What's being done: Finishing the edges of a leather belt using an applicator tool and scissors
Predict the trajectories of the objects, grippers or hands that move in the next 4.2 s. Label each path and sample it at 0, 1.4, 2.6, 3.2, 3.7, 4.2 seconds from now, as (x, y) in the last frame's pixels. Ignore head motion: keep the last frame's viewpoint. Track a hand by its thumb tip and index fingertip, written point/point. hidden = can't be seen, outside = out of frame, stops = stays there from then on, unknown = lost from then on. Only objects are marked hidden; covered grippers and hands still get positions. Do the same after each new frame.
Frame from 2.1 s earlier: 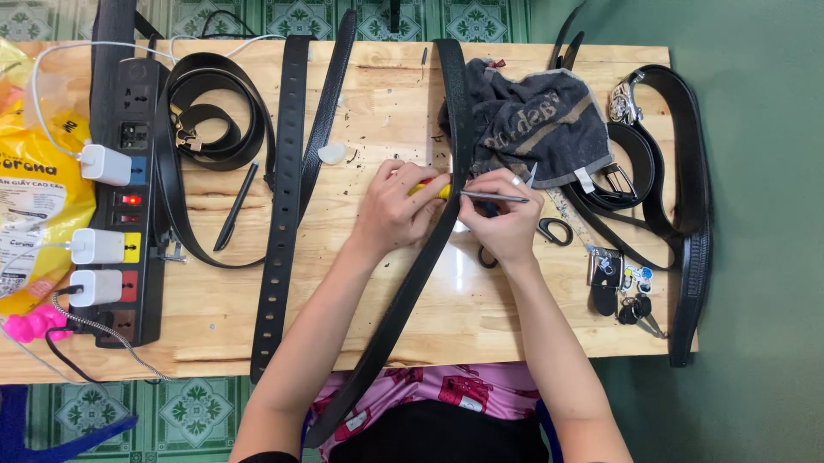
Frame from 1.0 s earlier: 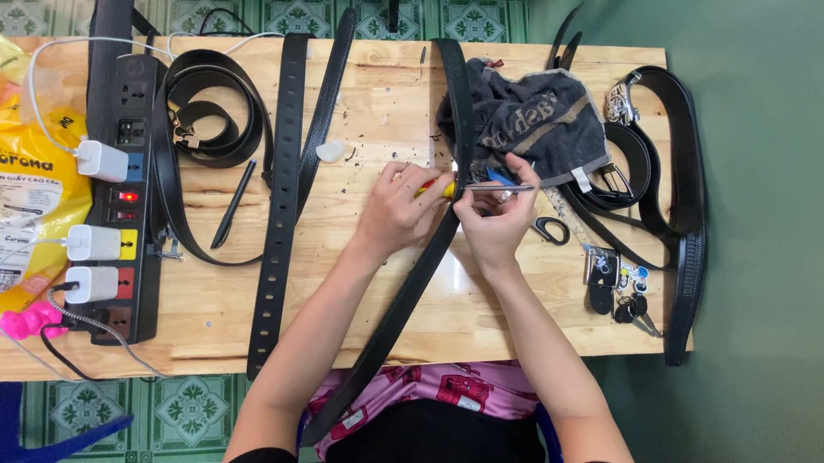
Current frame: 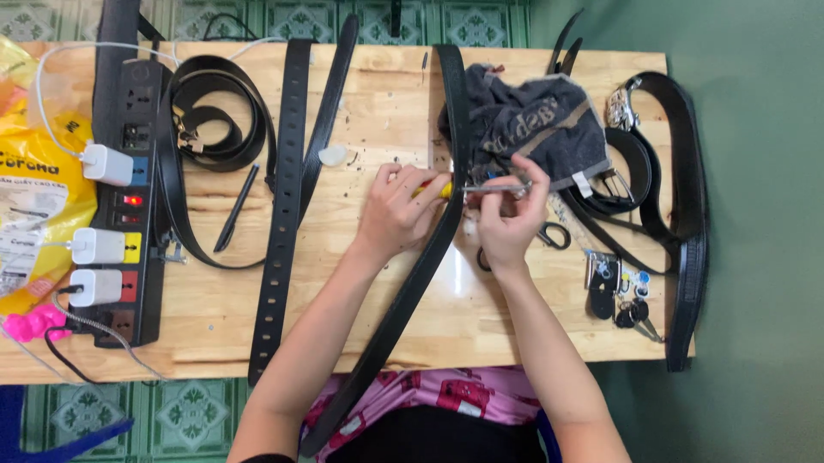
long black leather belt strap: (435, 247) (432, 245) (434, 245) (434, 243) (430, 242) (420, 238)
yellow and red handled screwdriver: (453, 189) (454, 191) (454, 192) (451, 189) (447, 182) (437, 196)
left hand: (446, 195)/(450, 175) (442, 187)/(453, 180) (433, 187)/(454, 181) stops
right hand: (494, 189)/(515, 155) (465, 198)/(462, 191) (469, 197)/(466, 190) (487, 183)/(477, 181) (512, 170)/(521, 164) (445, 203)/(454, 193)

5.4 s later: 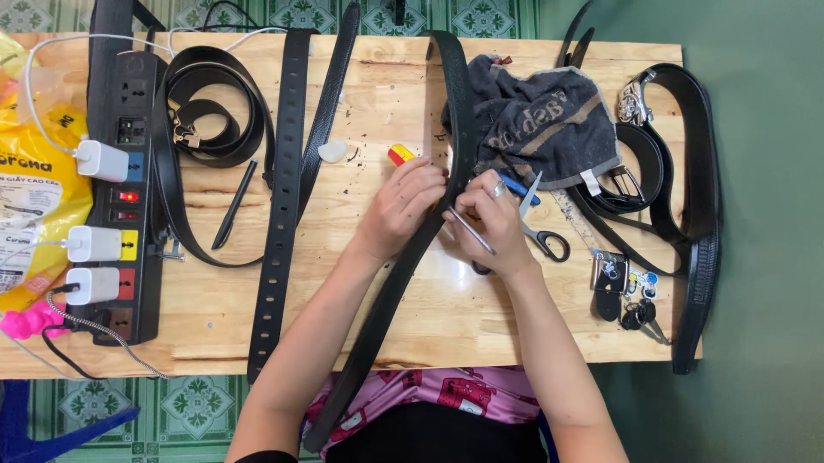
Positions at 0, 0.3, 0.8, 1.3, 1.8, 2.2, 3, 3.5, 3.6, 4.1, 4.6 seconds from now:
left hand: (440, 196)/(449, 190) (449, 198)/(444, 182) (444, 189)/(436, 184) (450, 192)/(438, 182) (447, 190)/(445, 183) (434, 183)/(439, 181) (432, 186)/(440, 189) (434, 184)/(441, 179) (430, 183)/(438, 180) (443, 191)/(431, 179) (443, 191)/(433, 184)
right hand: (446, 210)/(460, 211) (446, 204)/(460, 195) (437, 212)/(442, 182) (451, 202)/(447, 181) (467, 201)/(459, 190) (447, 200)/(451, 190) (446, 201)/(453, 199) (449, 198)/(454, 197) (451, 199)/(456, 191) (439, 207)/(443, 186) (441, 213)/(443, 198)

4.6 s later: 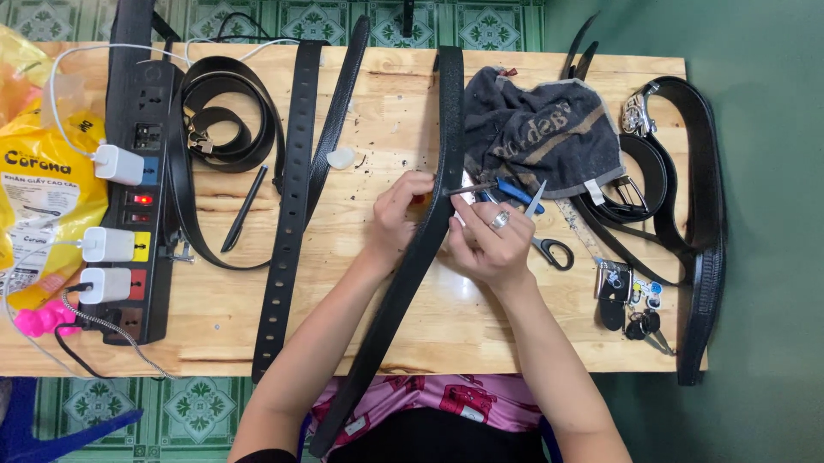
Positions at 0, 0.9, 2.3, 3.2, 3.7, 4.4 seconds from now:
long black leather belt strap: (421, 250) (434, 254) (427, 255) (397, 251) (399, 249) (408, 246)
yellow and red handled screwdriver: (433, 195) (448, 204) (443, 195) (408, 193) stops
left hand: (450, 197)/(440, 190) (450, 205)/(456, 193) (445, 194)/(452, 181) (421, 176)/(418, 186) (422, 176)/(421, 187) (426, 176)/(428, 186)
right hand: (448, 218)/(451, 204) (462, 207)/(467, 203) (488, 189)/(477, 184) (440, 211)/(436, 202) (437, 208)/(432, 201) (434, 205)/(428, 201)

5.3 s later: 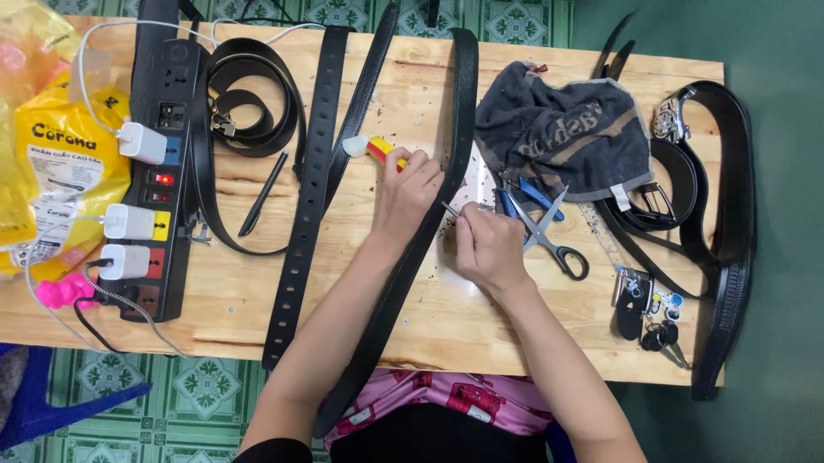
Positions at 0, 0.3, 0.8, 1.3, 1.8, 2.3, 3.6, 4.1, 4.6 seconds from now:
long black leather belt strap: (421, 237) (419, 238) (423, 242) (417, 243) (418, 247) (437, 256) (444, 249) (485, 249) (457, 249)
yellow and red handled screwdriver: (420, 184) (425, 180) (423, 176) (416, 174) (423, 169) (438, 180) (433, 180) (402, 160) (403, 165)
black-handled scissors: (536, 233) (530, 238) (532, 239) (529, 240) (525, 241) (520, 240) stops
left hand: (450, 173)/(440, 186) (452, 177)/(443, 188) (457, 183)/(452, 191) (452, 171)/(450, 170) (424, 174)/(449, 161) (433, 186)/(454, 185) (458, 173)/(440, 195) (416, 147)/(413, 174) (439, 154)/(421, 178)
right hand: (459, 218)/(466, 232) (450, 224)/(455, 232) (449, 216)/(453, 227) (462, 214)/(461, 181) (452, 221)/(456, 178) (485, 225)/(447, 186) (459, 231)/(444, 202) (469, 265)/(461, 246) (481, 216)/(466, 189)

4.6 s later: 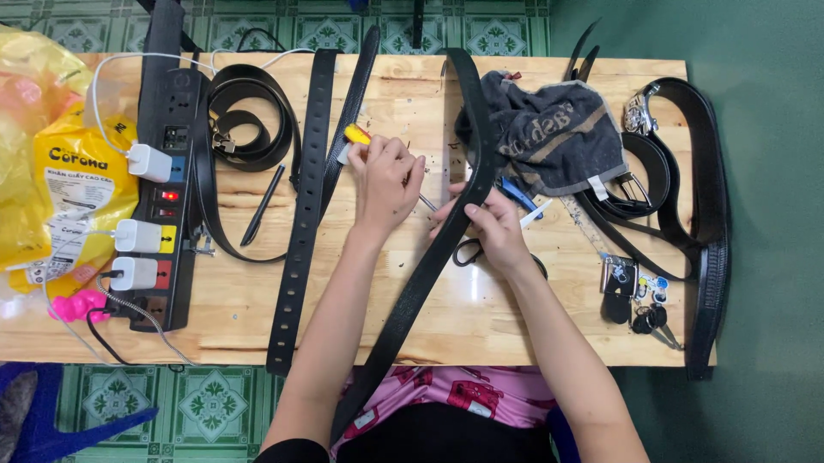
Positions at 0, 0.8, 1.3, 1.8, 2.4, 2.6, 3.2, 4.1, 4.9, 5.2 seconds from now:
long black leather belt strap: (447, 242) (431, 242) (431, 242) (429, 239) (433, 235) (432, 234) (431, 239) (433, 230) (431, 230) (426, 231)
right hand: (467, 209)/(451, 186) (453, 209)/(453, 178) (465, 201)/(452, 181) (450, 209)/(447, 189) (451, 205)/(451, 191) (451, 205)/(451, 190) (449, 208)/(448, 193) (447, 210)/(445, 196) stops

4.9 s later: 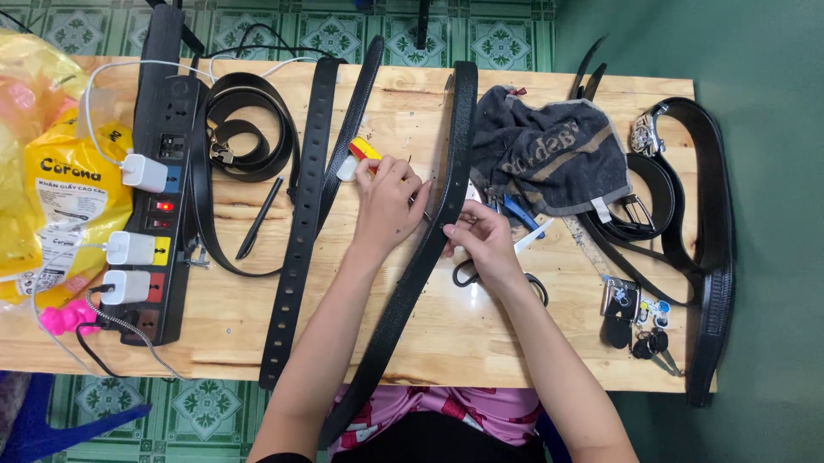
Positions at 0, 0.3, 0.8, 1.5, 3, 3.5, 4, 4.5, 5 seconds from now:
left hand: (431, 183)/(416, 199) (424, 175)/(418, 189) (420, 180)/(422, 195) (457, 224)/(448, 205) (454, 222)/(446, 203) stops
right hand: (445, 230)/(443, 214) (449, 236)/(439, 210) (451, 236)/(439, 210) (465, 213)/(474, 180) (457, 217)/(463, 183) stops

